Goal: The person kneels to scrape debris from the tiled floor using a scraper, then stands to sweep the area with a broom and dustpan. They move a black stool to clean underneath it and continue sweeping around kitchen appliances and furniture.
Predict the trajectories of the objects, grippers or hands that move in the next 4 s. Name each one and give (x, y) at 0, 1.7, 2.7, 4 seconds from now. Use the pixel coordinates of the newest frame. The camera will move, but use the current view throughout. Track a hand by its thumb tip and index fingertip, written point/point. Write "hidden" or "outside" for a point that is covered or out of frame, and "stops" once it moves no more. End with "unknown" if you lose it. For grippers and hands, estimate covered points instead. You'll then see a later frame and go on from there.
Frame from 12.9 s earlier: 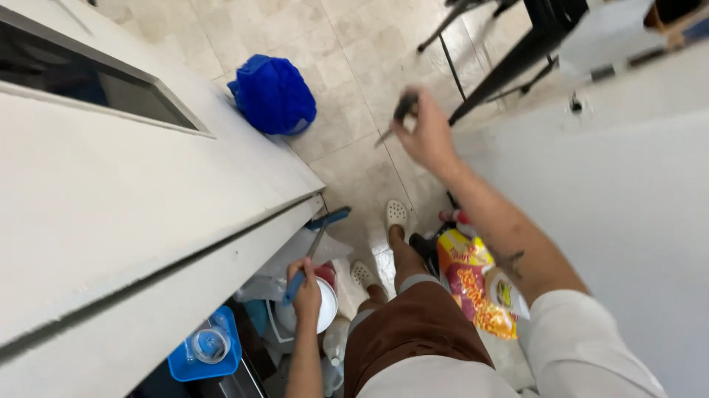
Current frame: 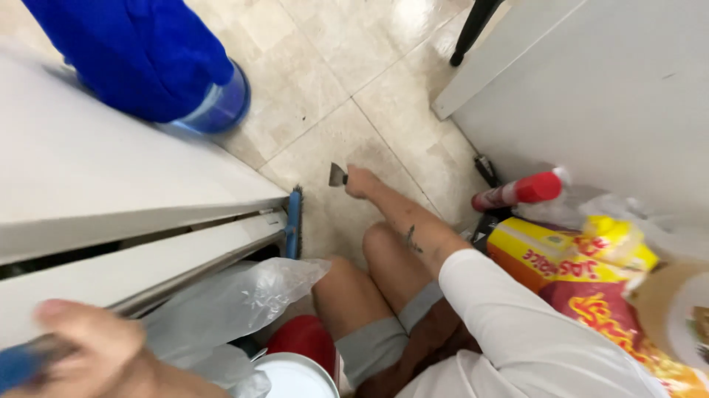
blue broom with metal handle: (194, 276) hidden hidden outside
scraper with black and yellow handle: (342, 177) (665, 255) hidden hidden
right hand: (349, 183)/(348, 160) (689, 286)/(682, 293) unknown

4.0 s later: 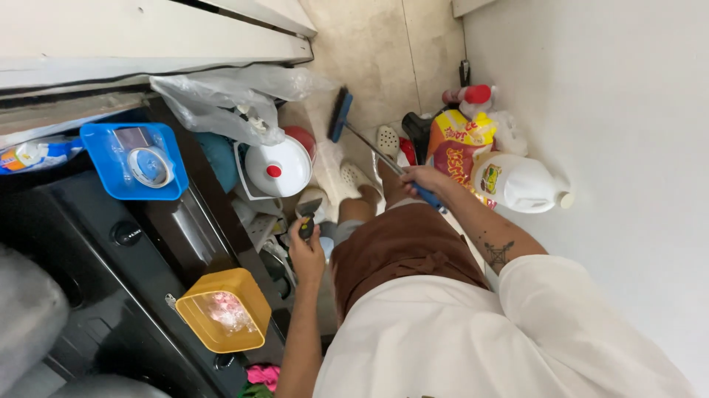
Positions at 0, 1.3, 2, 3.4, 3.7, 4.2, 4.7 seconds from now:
blue broom with metal handle: (382, 157) (441, 18) outside outside outside outside outside
scraper with black and yellow handle: (308, 218) (304, 167) outside outside outside outside outside
left hand: (314, 228)/(303, 219) (308, 184)/(295, 172) outside outside outside outside outside
right hand: (400, 179)/(399, 171) (456, 98)/(455, 76) outside outside outside outside outside

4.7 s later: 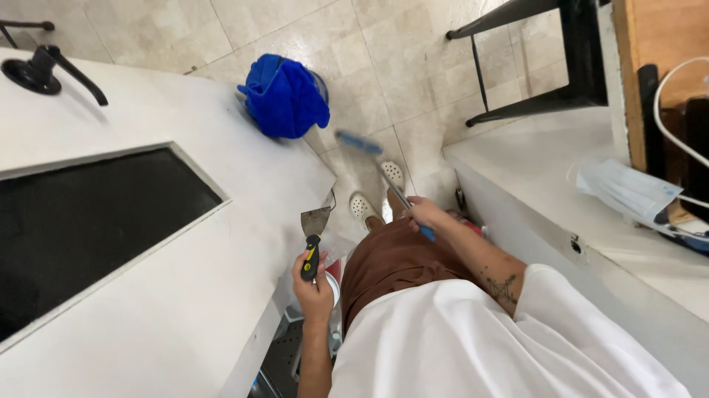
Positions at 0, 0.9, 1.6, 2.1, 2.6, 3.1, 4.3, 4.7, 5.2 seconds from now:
blue broom with metal handle: (393, 188) (380, 96) outside outside outside outside (445, 2) outside outside
scraper with black and yellow handle: (312, 240) (276, 143) (191, 37) outside outside outside (612, 36) (623, 23) (623, 23)
left hand: (319, 264)/(308, 253) (264, 148)/(251, 136) outside outside outside outside outside outside outside
right hand: (406, 210)/(410, 196) (410, 118)/(411, 120) outside outside outside outside (404, 5)/(405, 35) outside outside

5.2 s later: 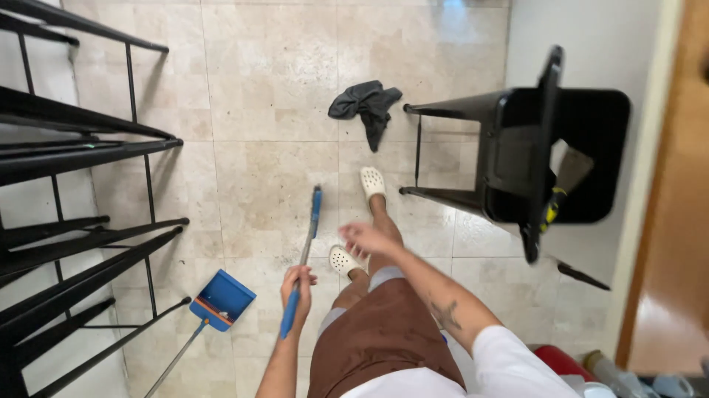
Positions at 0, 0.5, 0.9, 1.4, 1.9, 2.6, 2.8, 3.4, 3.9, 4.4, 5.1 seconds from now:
blue broom with metal handle: (306, 252) (270, 179) (280, 217) (267, 153) (232, 185) (224, 246) (178, 271) (155, 301) (145, 310) (173, 317) (207, 306)
dark gray cloth: (367, 107) (367, 107) (367, 107) (356, 79) (316, 82) (261, 215) (244, 204) (276, 198) (222, 226) (243, 236) (263, 235)
left hand: (306, 268)/(314, 275) (245, 204)/(258, 207) (247, 253)/(263, 255) (245, 169)/(257, 174) (225, 204)/(238, 209) (234, 241)/(233, 236) (185, 263)/(195, 272) (170, 292)/(171, 289) (155, 286)/(160, 285) (191, 297)/(196, 300) (227, 298)/(220, 293)
right hand: (341, 230)/(341, 236) (373, 124)/(379, 127) (364, 120)/(366, 121) (343, 68)/(346, 63) (300, 73)/(303, 63) (194, 256)/(194, 232) (185, 323)/(167, 234) (292, 251)/(284, 249) (217, 287)/(205, 276) (223, 296)/(239, 287) (306, 311)/(295, 307)

